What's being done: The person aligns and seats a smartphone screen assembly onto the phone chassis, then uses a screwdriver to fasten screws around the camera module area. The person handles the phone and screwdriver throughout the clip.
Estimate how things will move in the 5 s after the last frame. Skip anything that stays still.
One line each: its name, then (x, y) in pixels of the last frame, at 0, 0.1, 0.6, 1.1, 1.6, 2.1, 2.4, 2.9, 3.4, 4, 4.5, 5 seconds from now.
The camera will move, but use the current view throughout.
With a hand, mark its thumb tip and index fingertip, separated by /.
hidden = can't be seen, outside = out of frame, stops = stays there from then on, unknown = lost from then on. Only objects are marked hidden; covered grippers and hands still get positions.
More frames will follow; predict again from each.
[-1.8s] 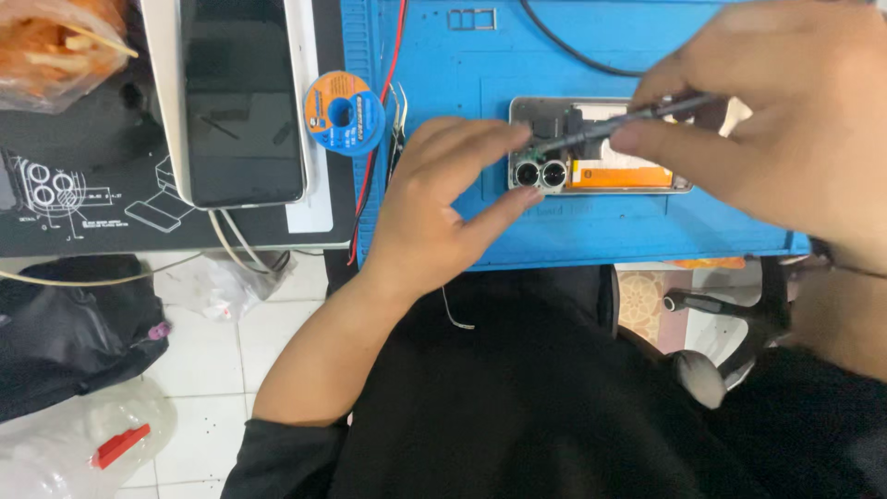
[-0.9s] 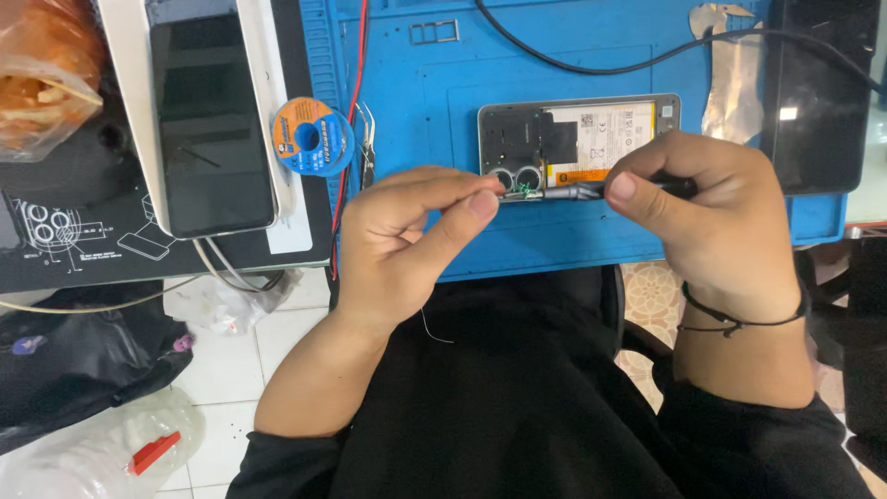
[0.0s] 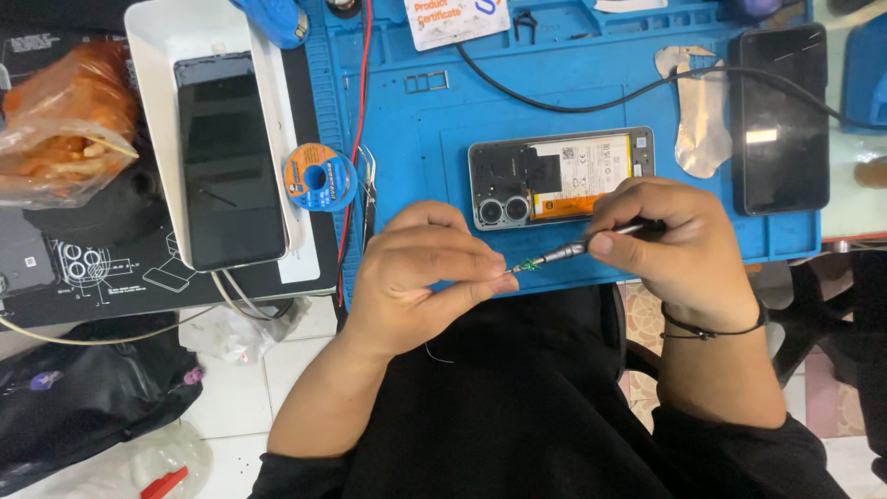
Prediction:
dark precision screwdriver with green ring at tip: (582, 247) (582, 246) (583, 259) (592, 205) (569, 206) (551, 209) (550, 213) (539, 211) (545, 213) (551, 215) (622, 194) (594, 213)
left hand: (505, 283)/(495, 269) (506, 286)/(495, 269) (515, 310)/(498, 270) (500, 238)/(450, 125) (502, 237)/(462, 134) (501, 236)/(466, 139) (500, 239)/(465, 143) (500, 240)/(462, 142) (498, 242)/(459, 143) (500, 239)/(465, 147) (514, 244)/(506, 205) (514, 235)/(500, 224)
right hand: (594, 247)/(598, 237) (593, 247)/(599, 237) (598, 267)/(592, 245) (615, 217)/(611, 195) (593, 222)/(591, 200) (567, 214)/(558, 174) (555, 219)/(571, 187) (557, 216)/(544, 178) (566, 213)/(596, 179) (578, 222)/(597, 197) (629, 195)/(648, 186) (603, 205)/(619, 205)

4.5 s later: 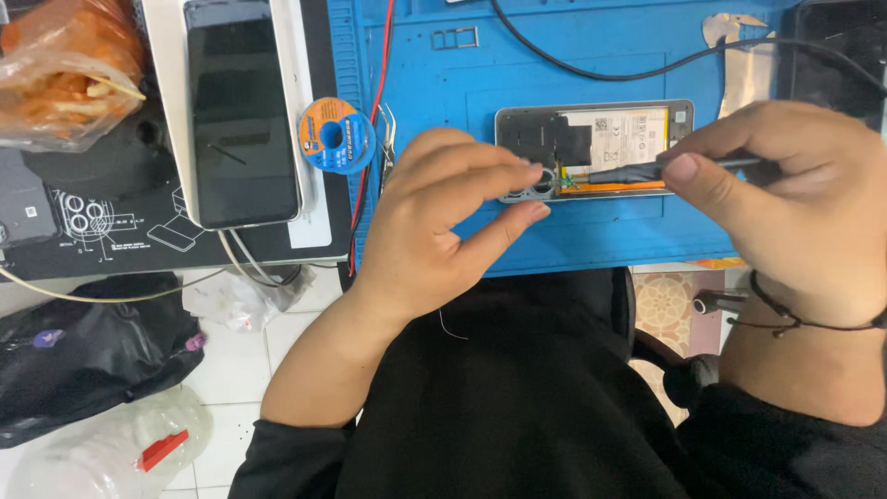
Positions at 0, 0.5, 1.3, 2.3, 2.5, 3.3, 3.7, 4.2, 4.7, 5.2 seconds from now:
dark precision screwdriver with green ring at tip: (657, 171) (623, 191) (613, 187) (555, 188) (538, 188) hidden hidden hidden hidden (555, 177)
left hand: (538, 218)/(535, 175) (539, 208)/(526, 196) (509, 191)/(515, 177) (520, 218)/(474, 87) (523, 213)/(479, 88) (519, 217)/(484, 100) (513, 217)/(482, 105) (482, 217)/(460, 111) (470, 217)/(458, 137) (464, 192)/(457, 173)
right hand: (665, 172)/(685, 163) (633, 183)/(649, 183) (628, 179)/(639, 188) (581, 198)/(584, 184) (564, 198)/(573, 170) (580, 189)/(583, 163) (572, 198)/(592, 182) (543, 187)/(565, 183) (556, 195)/(583, 159) (561, 167)/(592, 171)

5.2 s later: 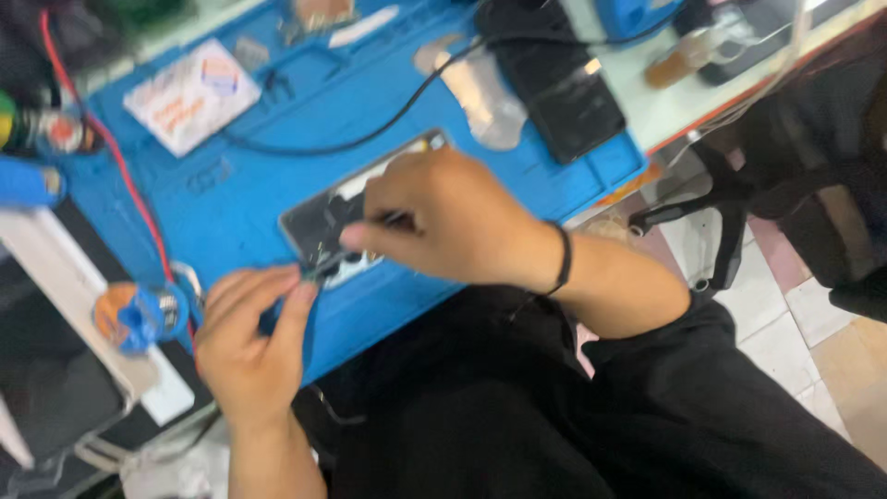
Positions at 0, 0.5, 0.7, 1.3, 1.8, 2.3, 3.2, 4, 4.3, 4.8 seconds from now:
dark precision screwdriver with green ring at tip: (349, 251) (399, 223) (399, 233) (398, 214) hidden hidden hidden hidden hidden hidden
left hand: (309, 285)/(290, 276) (314, 288)/(301, 269) (315, 303)/(300, 283) (355, 302)/(211, 225) (366, 282)/(247, 215) (363, 278)/(253, 217) (363, 277)/(257, 222) (362, 279)/(271, 224) (362, 275)/(279, 222) (360, 276)/(285, 221)
right hand: (347, 242)/(381, 228) (403, 211)/(415, 220) (400, 216)/(409, 224) (406, 219)/(412, 188) (343, 259)/(352, 253) (343, 240)/(326, 234) (373, 226)/(357, 211) (381, 232)/(383, 225) (357, 229)/(350, 218) (342, 249)/(304, 246)

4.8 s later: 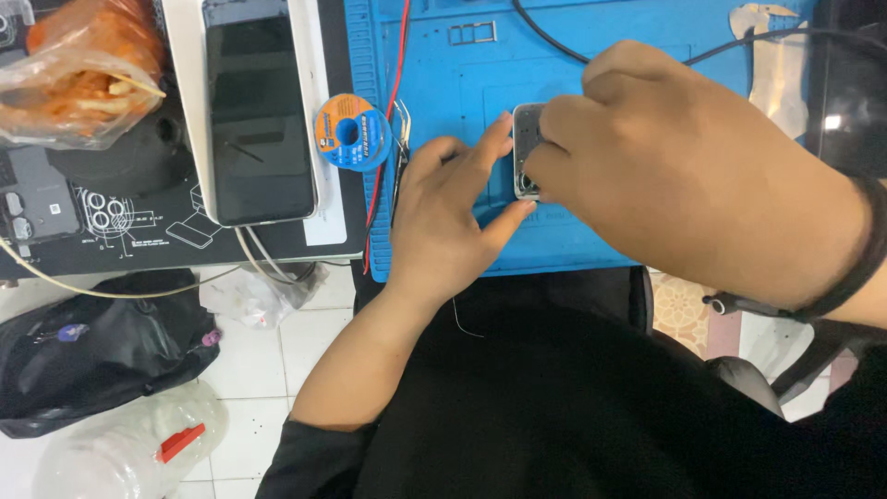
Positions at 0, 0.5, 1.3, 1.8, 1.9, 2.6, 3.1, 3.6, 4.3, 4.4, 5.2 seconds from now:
dark precision screwdriver with green ring at tip: hidden hidden (597, 175) (612, 171) (614, 171) (628, 179) (625, 172) (660, 180) (759, 80) (753, 81) (720, 99)
left hand: (529, 207)/(508, 115) (524, 205)/(509, 127) (527, 198)/(524, 182) (506, 184)/(502, 167) (514, 183)/(512, 163) (521, 194)/(511, 178) (521, 196)/(511, 180) (551, 238)/(522, 149) (542, 216)/(499, 64) (543, 217)/(496, 67) (546, 219)/(504, 75)
right hand: (575, 169)/(542, 146) (568, 176)/(582, 148) (611, 148)/(614, 158) (643, 154)/(634, 156) (645, 152)/(640, 156) (648, 165)/(659, 172) (645, 179)/(662, 164) (700, 184)/(713, 165) (763, 86)/(788, 56) (765, 94)/(784, 69) (734, 90)/(738, 74)

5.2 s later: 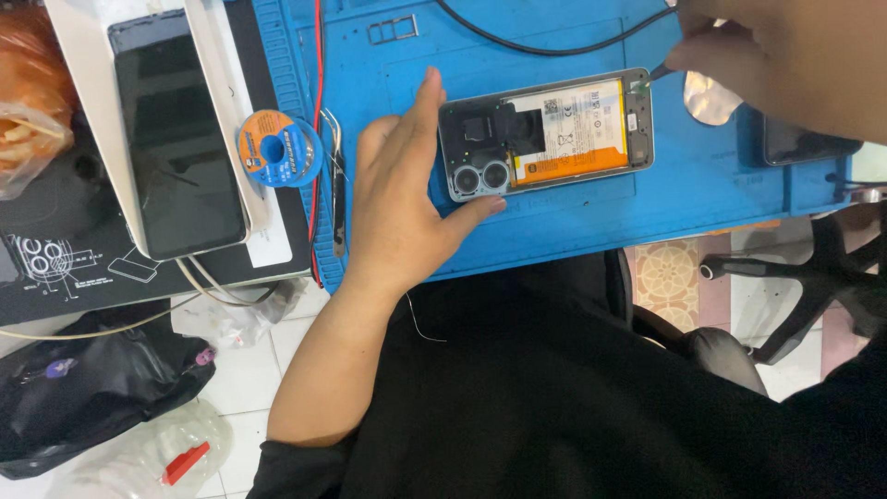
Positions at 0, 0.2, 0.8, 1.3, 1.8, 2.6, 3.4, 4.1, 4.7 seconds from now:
dark precision screwdriver with green ring at tip: (664, 69) (672, 64) (694, 49) (694, 50) (661, 78) (654, 77) (606, 131) (590, 163) (571, 174)
left hand: (500, 212)/(431, 71) (501, 211)/(429, 73) (496, 212)/(426, 74) (498, 213)/(430, 80) (496, 214)/(428, 81) (496, 211)/(430, 79) (508, 195)/(497, 154) (503, 186)/(493, 170) (473, 192)/(470, 176)
right hand: (676, 59)/(679, 42) (676, 45)/(681, 18) (680, 50)/(699, 25) (677, 69)/(688, 20) (685, 82)/(714, 32) (687, 75)/(693, 24) (605, 110)/(646, 120) (596, 137)/(626, 154) (586, 162)/(577, 176)

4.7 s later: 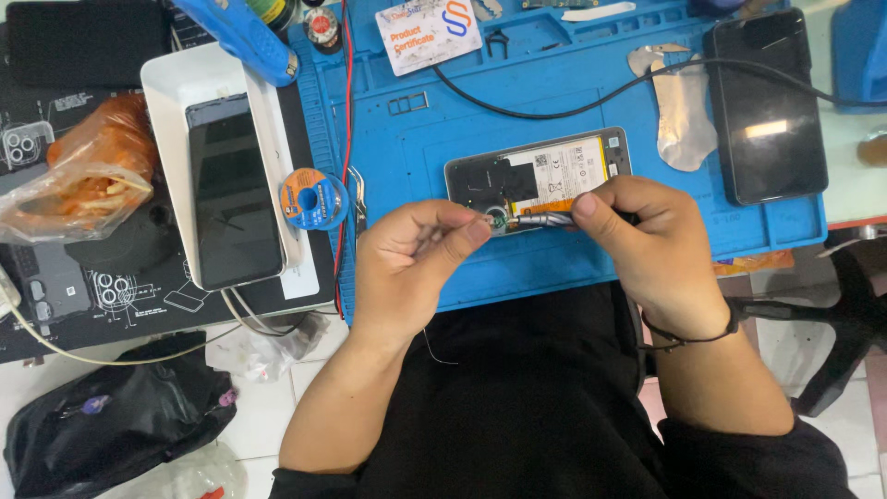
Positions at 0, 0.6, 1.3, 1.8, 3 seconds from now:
dark precision screwdriver with green ring at tip: (568, 218) (606, 215) (674, 105) (659, 103) (673, 110)
left hand: (479, 233)/(476, 220) (499, 278)/(449, 175) (500, 252)/(438, 148) (504, 251)/(445, 152) (505, 247)/(451, 158)
right hand: (581, 207)/(575, 219) (620, 205)/(617, 207) (690, 99)/(699, 64) (656, 89)/(661, 49) (680, 106)/(697, 84)

